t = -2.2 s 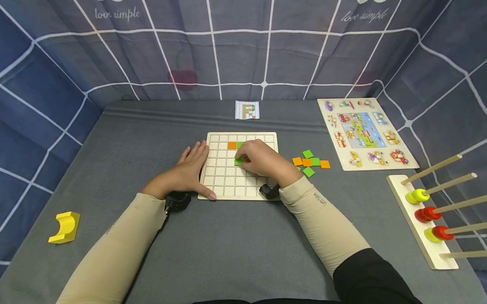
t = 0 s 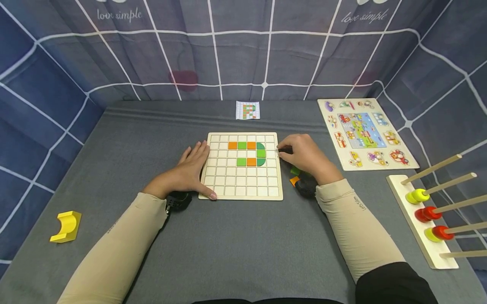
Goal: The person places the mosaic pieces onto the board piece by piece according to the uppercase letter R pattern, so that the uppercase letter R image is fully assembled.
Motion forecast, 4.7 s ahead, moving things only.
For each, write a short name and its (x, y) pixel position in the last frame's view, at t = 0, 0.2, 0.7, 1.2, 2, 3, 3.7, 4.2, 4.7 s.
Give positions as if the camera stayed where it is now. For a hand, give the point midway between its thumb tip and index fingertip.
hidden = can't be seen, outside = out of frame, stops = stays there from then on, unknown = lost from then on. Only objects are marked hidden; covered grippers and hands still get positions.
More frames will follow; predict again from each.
green square tile: (308, 154) (308, 154) (308, 154) (307, 153) (306, 153) (297, 151) (260, 152) (240, 152) (232, 152)
right hand: (277, 151) (287, 150) (299, 151) (302, 152) (304, 153) (295, 150) (255, 153) (235, 155) (227, 152)

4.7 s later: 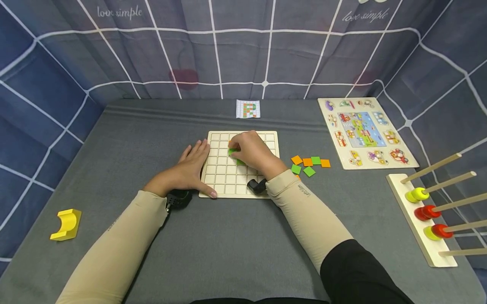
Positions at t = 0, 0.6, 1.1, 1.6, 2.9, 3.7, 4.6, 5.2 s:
right hand: (228, 151) (227, 151) (230, 150) (245, 148) (317, 154) (319, 162) stops

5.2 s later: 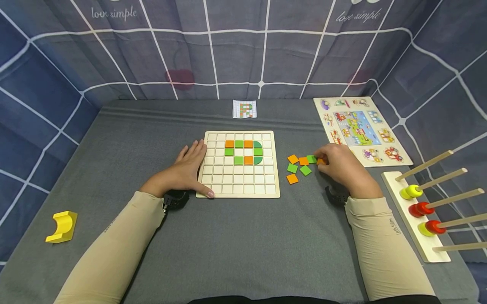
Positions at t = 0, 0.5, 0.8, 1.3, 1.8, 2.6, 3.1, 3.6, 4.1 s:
orange square tile: (320, 161) (316, 159) (306, 156) (280, 153) (248, 155) (228, 157) stops
right hand: (317, 160) (312, 158) (302, 156) (275, 153) (242, 156) (222, 158) (222, 159) (223, 160) (231, 158)

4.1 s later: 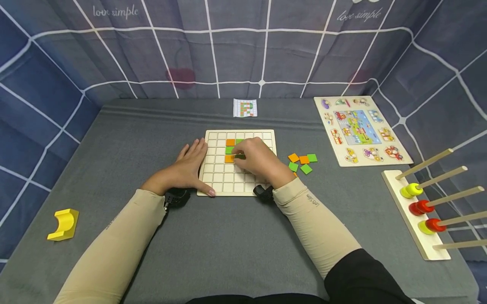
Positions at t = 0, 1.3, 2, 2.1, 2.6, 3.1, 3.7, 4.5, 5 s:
green square tile: (312, 158) hidden (312, 156) (312, 157) (312, 157) (312, 157) (312, 155) (300, 150) (268, 146)
right hand: (232, 157) (294, 153) (308, 155) (309, 156) (309, 157) (309, 158) (309, 155) (298, 149) (263, 147)

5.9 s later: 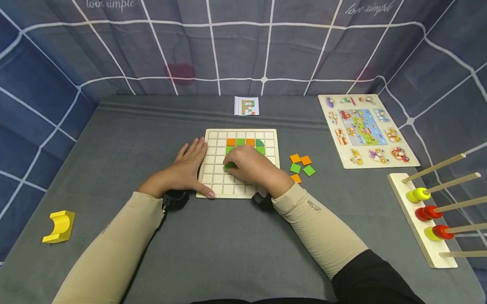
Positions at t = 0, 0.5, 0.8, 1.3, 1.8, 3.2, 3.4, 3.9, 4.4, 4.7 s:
right hand: (224, 169) (224, 170) (224, 170) (225, 171) (226, 170) (292, 151) (301, 152) (302, 157) stops

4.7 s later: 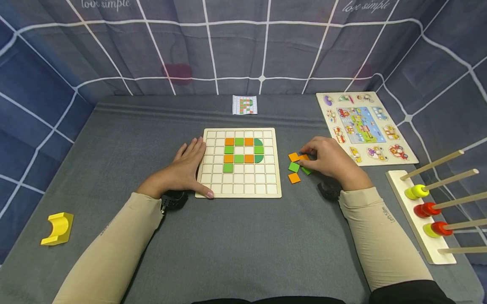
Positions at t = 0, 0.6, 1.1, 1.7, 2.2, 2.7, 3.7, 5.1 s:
orange square tile: (304, 158) (305, 157) (306, 157) (306, 156) (302, 154) (275, 158) (229, 176) (227, 179)
right hand: (300, 158) (302, 158) (303, 158) (302, 157) (298, 156) (269, 160) (225, 181) (223, 181)

